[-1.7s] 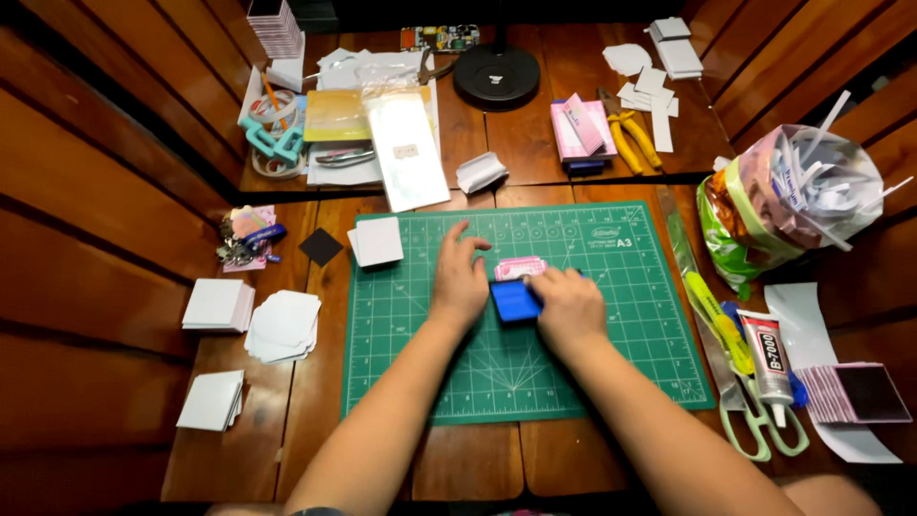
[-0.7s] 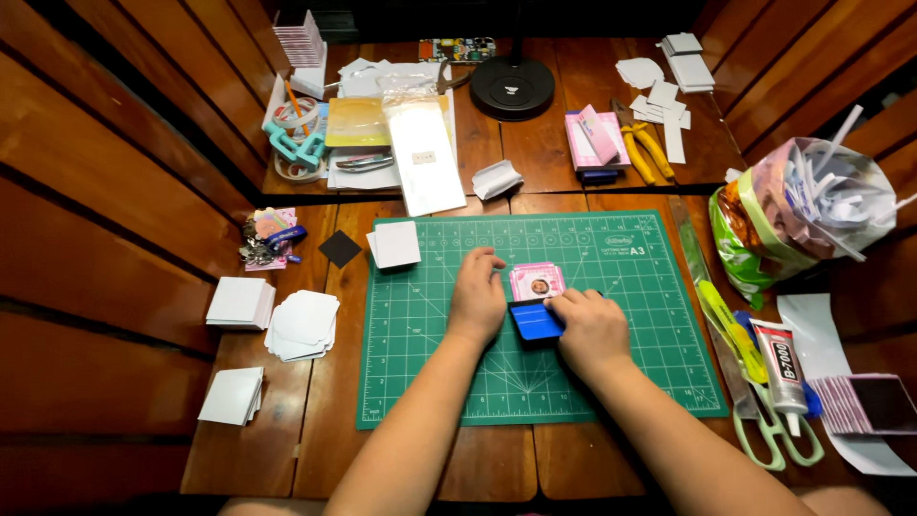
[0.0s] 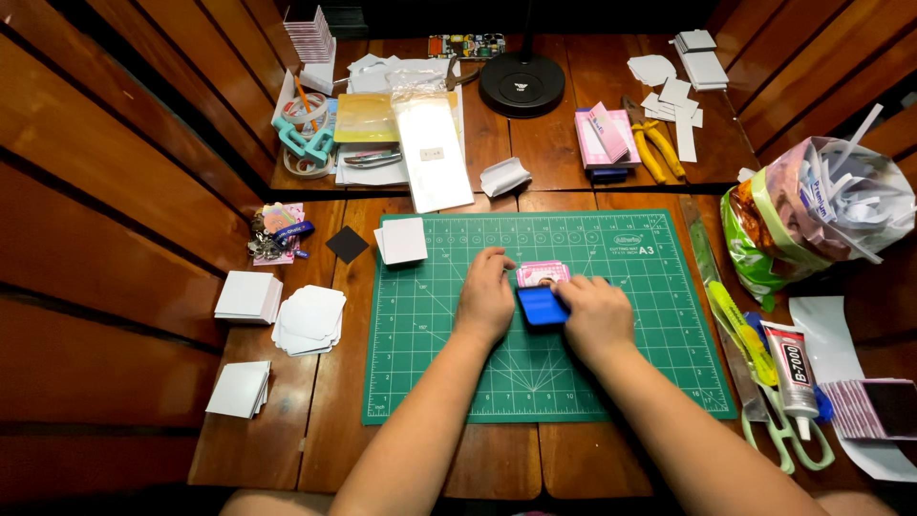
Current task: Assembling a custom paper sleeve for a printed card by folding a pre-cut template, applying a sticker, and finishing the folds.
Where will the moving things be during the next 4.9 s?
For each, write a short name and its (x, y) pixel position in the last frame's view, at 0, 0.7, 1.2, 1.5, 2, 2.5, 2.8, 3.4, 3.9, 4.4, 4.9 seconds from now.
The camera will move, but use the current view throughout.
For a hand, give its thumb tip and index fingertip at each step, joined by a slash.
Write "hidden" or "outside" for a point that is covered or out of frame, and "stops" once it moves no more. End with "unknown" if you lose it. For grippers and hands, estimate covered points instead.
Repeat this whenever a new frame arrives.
blue squeegee: (553, 304) (548, 287) (615, 231) (644, 264) (647, 261) (654, 266) stops
pink printed card with white back: (543, 277) (543, 277) (552, 284) (556, 283) (552, 246) (524, 243) (531, 251) (541, 266) stops
left hand: (504, 275)/(512, 270) (518, 284)/(532, 281) (563, 330)/(555, 297) (557, 301)/(552, 293) (550, 266)/(571, 239) (515, 257)/(486, 238) (522, 266)/(503, 249) (506, 252)/(517, 254) (524, 261)/(531, 257) (528, 260)/(528, 258) (524, 258)/(523, 265)
right hand: (573, 300)/(557, 298) (561, 282)/(554, 282) (617, 244)/(620, 223) (647, 257)/(670, 242) (639, 265)/(657, 238) (546, 256)/(543, 260) (536, 248)/(539, 247) (533, 259)/(536, 254) (536, 256)/(535, 254) (535, 258)/(537, 255) (530, 263)/(534, 257)

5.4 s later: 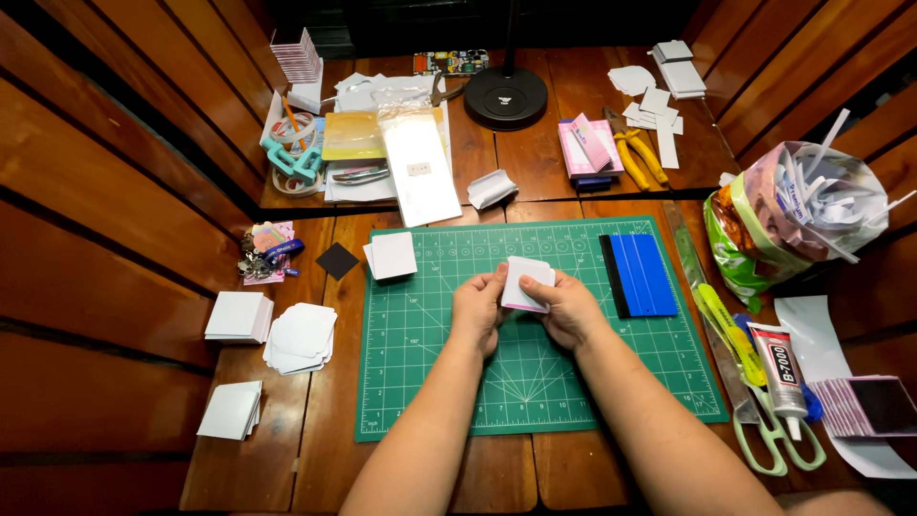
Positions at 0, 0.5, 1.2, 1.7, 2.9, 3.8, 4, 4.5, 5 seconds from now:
left hand: (505, 262)/(508, 281) (510, 282)/(515, 282) (508, 257)/(514, 282) (512, 282)/(514, 276) (516, 285)/(517, 285) (514, 285)/(508, 288) (504, 279)/(511, 284) (509, 281)/(514, 290) (515, 297)/(511, 300)

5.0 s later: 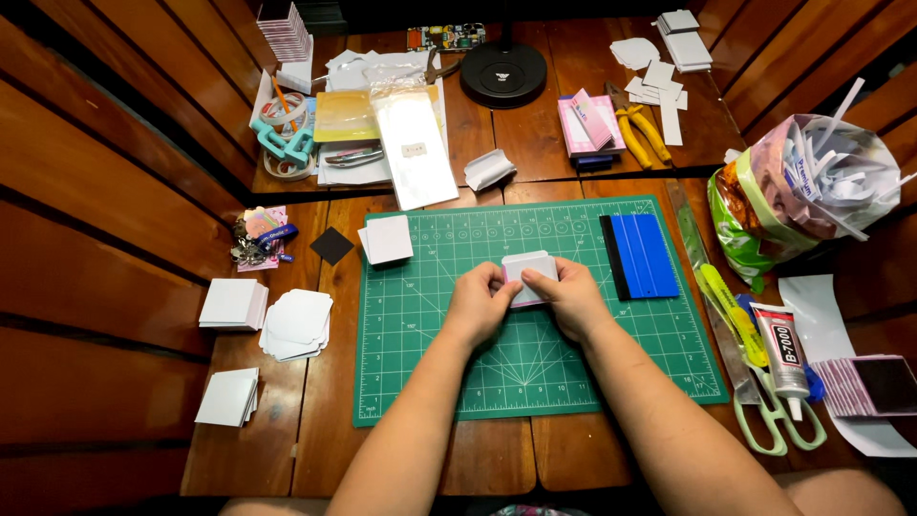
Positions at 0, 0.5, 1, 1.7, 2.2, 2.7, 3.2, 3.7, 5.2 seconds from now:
left hand: (514, 282)/(510, 284) (505, 268)/(508, 272) (512, 275)/(511, 278) (529, 288)/(514, 295) (517, 290)/(518, 285) (517, 281)/(513, 280) (515, 275)/(510, 278) (514, 263)/(497, 276) (520, 264)/(521, 260)

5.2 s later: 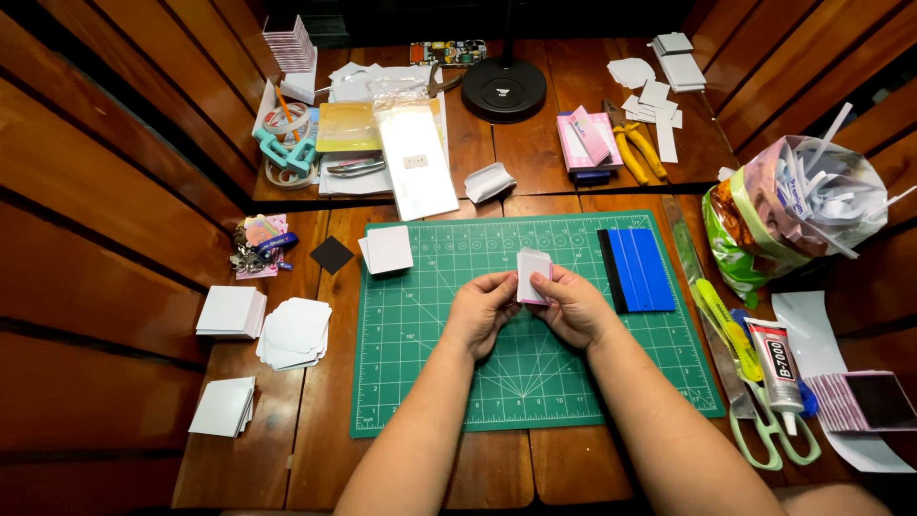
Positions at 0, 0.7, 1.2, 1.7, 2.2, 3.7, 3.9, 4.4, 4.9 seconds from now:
left hand: (520, 275)/(520, 272) (509, 258)/(505, 284) (514, 277)/(514, 282) (486, 269)/(497, 294) (515, 282)/(518, 286) (506, 259)/(510, 264) (507, 262)/(514, 272) (513, 275)/(507, 280) (514, 266)/(508, 282)
right hand: (527, 271)/(526, 268) (514, 283)/(518, 278) (522, 276)/(525, 270) (533, 272)/(535, 270) (531, 272)/(532, 269) (515, 277)/(520, 271) (516, 276)/(521, 270) (511, 285)/(520, 277) (518, 288)/(520, 279)

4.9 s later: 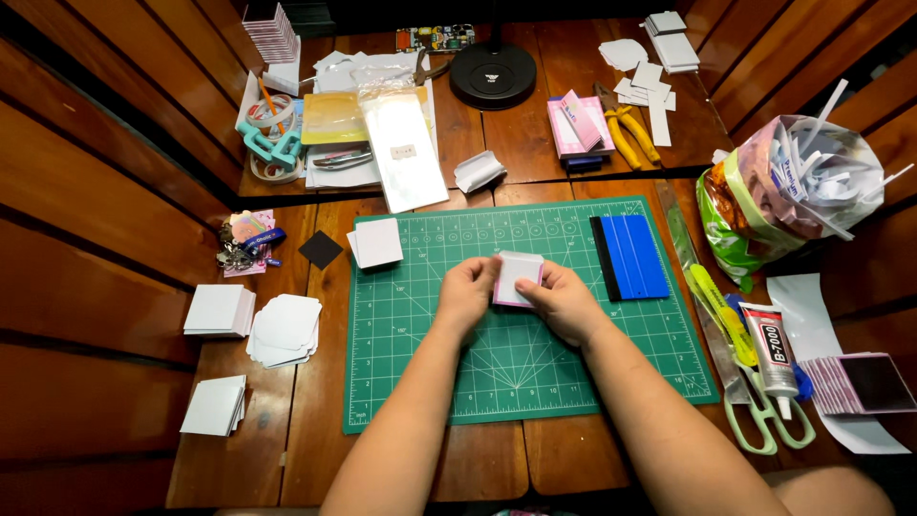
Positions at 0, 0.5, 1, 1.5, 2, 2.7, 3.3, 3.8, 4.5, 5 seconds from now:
left hand: (506, 258)/(501, 274) (502, 263)/(504, 273) (508, 268)/(504, 271) (507, 277)/(507, 283) (499, 281)/(504, 290) (501, 283)/(503, 279) (502, 274)/(502, 280) (495, 264)/(493, 272) (516, 272)/(509, 275) (496, 258)/(507, 267)
right hand: (510, 280)/(513, 270) (506, 284)/(513, 277) (506, 283)/(513, 273) (513, 278)/(520, 270) (521, 274)/(526, 267) (523, 273)/(527, 267) (517, 274)/(524, 267) (503, 282)/(510, 275) (527, 266)/(528, 257) (522, 261)/(523, 256)

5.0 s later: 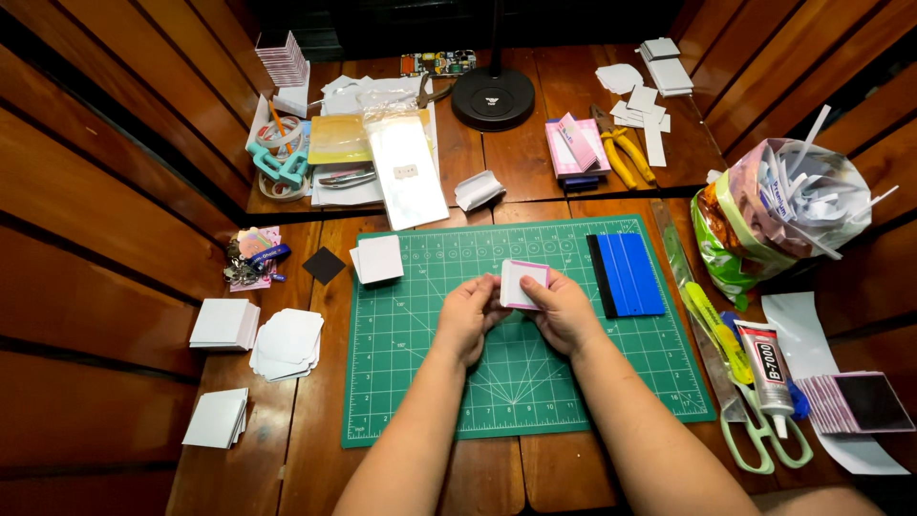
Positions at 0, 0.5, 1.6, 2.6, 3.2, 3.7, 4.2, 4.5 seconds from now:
left hand: (493, 273)/(504, 282) (508, 283)/(513, 282) (502, 275)/(504, 291) (513, 287)/(515, 284) (504, 275)/(506, 282) (506, 280)/(498, 289) (500, 274)/(502, 285) (497, 277)/(501, 288)
right hand: (518, 276)/(520, 272) (518, 277)/(521, 278) (509, 287)/(515, 284) (524, 273)/(521, 270) (513, 284)/(517, 280) (515, 299)/(516, 286) stops

